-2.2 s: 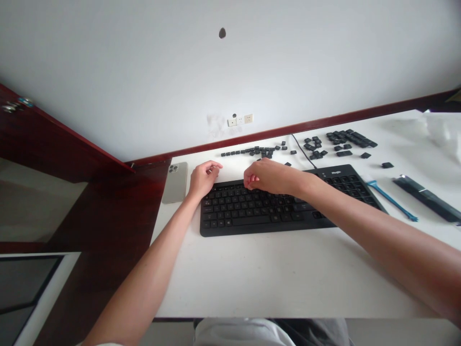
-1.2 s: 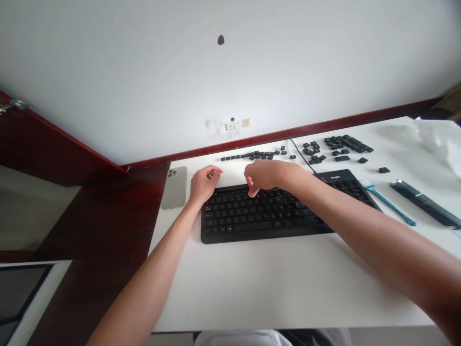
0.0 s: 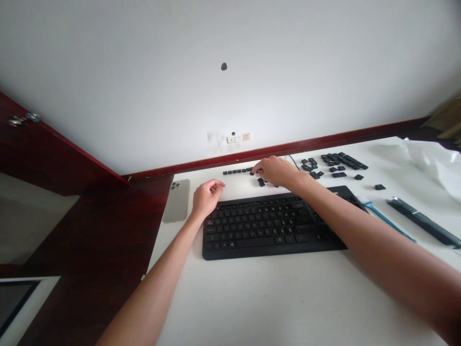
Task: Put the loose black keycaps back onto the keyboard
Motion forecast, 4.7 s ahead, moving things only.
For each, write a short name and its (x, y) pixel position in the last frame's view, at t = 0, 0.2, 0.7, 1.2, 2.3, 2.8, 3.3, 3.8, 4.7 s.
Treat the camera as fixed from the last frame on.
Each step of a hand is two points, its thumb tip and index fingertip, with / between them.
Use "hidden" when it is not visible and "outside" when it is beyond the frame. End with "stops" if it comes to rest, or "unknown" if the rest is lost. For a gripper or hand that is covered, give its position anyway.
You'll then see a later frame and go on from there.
black keycap: (252, 173) (250, 183) (248, 188) (258, 197) (259, 210) stops
right hand: (262, 172)/(253, 173) (257, 180)/(250, 182) (254, 188)/(244, 189) (265, 200)/(258, 199) (265, 213)/(263, 211) (265, 211)/(263, 211) (261, 210)/(261, 209) (262, 212)/(258, 204) (268, 165)/(261, 166)

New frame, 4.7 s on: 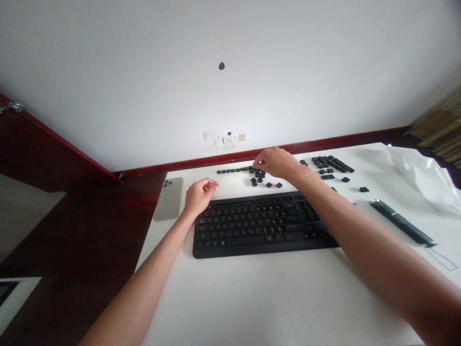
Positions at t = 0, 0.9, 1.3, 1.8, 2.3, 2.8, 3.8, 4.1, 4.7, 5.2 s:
black keycap: (251, 171) (241, 186) (256, 203) (257, 208) stops
black keycap: (258, 174) (258, 174) (258, 174) (258, 174) (258, 174) (258, 174) (258, 174) (258, 173) (237, 185) (250, 186)
right hand: (261, 165)/(254, 166) (245, 184)/(241, 187) (261, 205)/(256, 203) (262, 208)/(260, 209) (261, 204)/(261, 208) (261, 206)/(263, 202) (265, 165)/(258, 168) (264, 168)/(258, 170) (242, 183)/(239, 185) (256, 186)/(250, 186)

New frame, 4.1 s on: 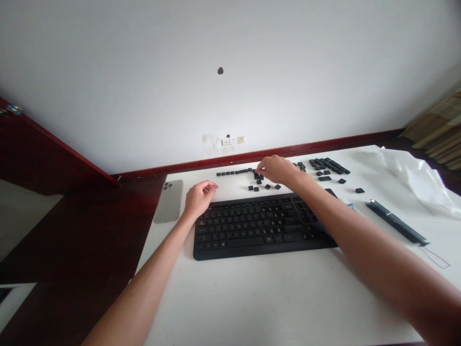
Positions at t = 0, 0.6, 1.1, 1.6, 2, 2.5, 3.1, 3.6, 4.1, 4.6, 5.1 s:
black keycap: (257, 175) (237, 187) (250, 187) (266, 207) stops
right hand: (263, 171)/(257, 172) (242, 185)/(238, 187) (255, 188)/(249, 188) (271, 209)/(265, 207) (274, 205)/(267, 213) (270, 203)/(269, 215) (269, 206)/(269, 213) (266, 206)/(267, 211) (265, 206)/(265, 210) (266, 204)/(265, 210) (269, 204)/(269, 211)

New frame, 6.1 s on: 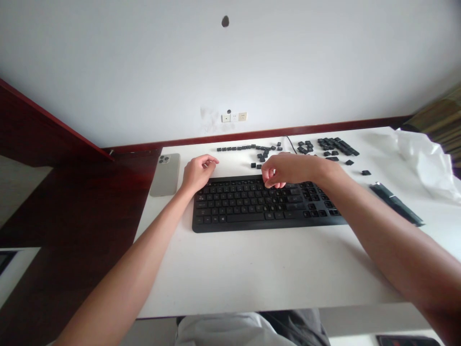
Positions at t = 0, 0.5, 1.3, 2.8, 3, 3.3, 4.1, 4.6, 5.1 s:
small black keycap: (219, 149) (219, 149) (219, 149) (217, 148) (208, 157) (210, 177) (215, 183) stops
left hand: (213, 163)/(218, 164) (213, 161)/(217, 163) (212, 161)/(216, 163) (197, 155)/(202, 151) (197, 155)/(201, 150) (196, 155)/(202, 151) (200, 154)/(205, 154) stops
right hand: (269, 186)/(271, 187) (272, 184)/(270, 187) (268, 185)/(268, 183) (218, 150)/(213, 145) (209, 159)/(205, 155) (213, 178)/(210, 177) (220, 182)/(215, 185) stops

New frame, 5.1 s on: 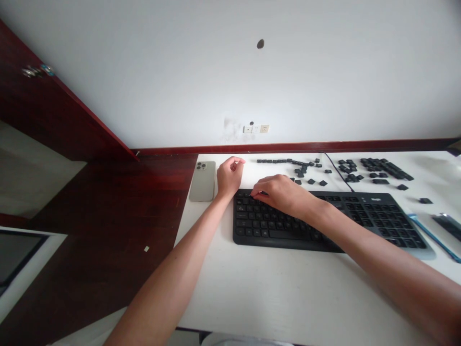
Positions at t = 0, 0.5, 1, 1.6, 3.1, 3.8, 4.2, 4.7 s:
small black keycap: (259, 161) (259, 161) (259, 161) (259, 161) (265, 190) hidden hidden (262, 194)
right hand: (258, 194)/(253, 200) (266, 201)/(260, 207) (257, 200)/(258, 206) (274, 166)/(266, 160) (263, 193)/(259, 191) (268, 185)/(266, 183) (272, 179)/(271, 180) (266, 193)/(262, 195)

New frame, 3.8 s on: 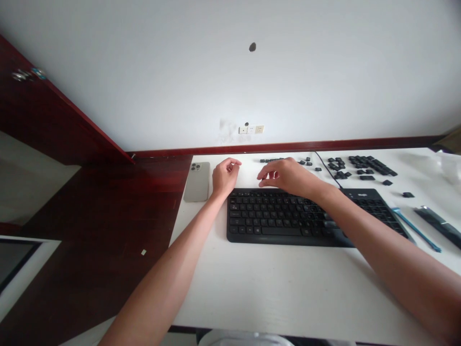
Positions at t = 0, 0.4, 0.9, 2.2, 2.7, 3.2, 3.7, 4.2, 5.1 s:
right hand: (260, 183)/(259, 182) (264, 178)/(263, 179) (258, 192)/(254, 194) (261, 191)/(259, 198) (258, 193)/(254, 197) (260, 194)/(253, 197) (263, 191)/(258, 197) (257, 201)/(255, 209) (308, 179)/(304, 174)

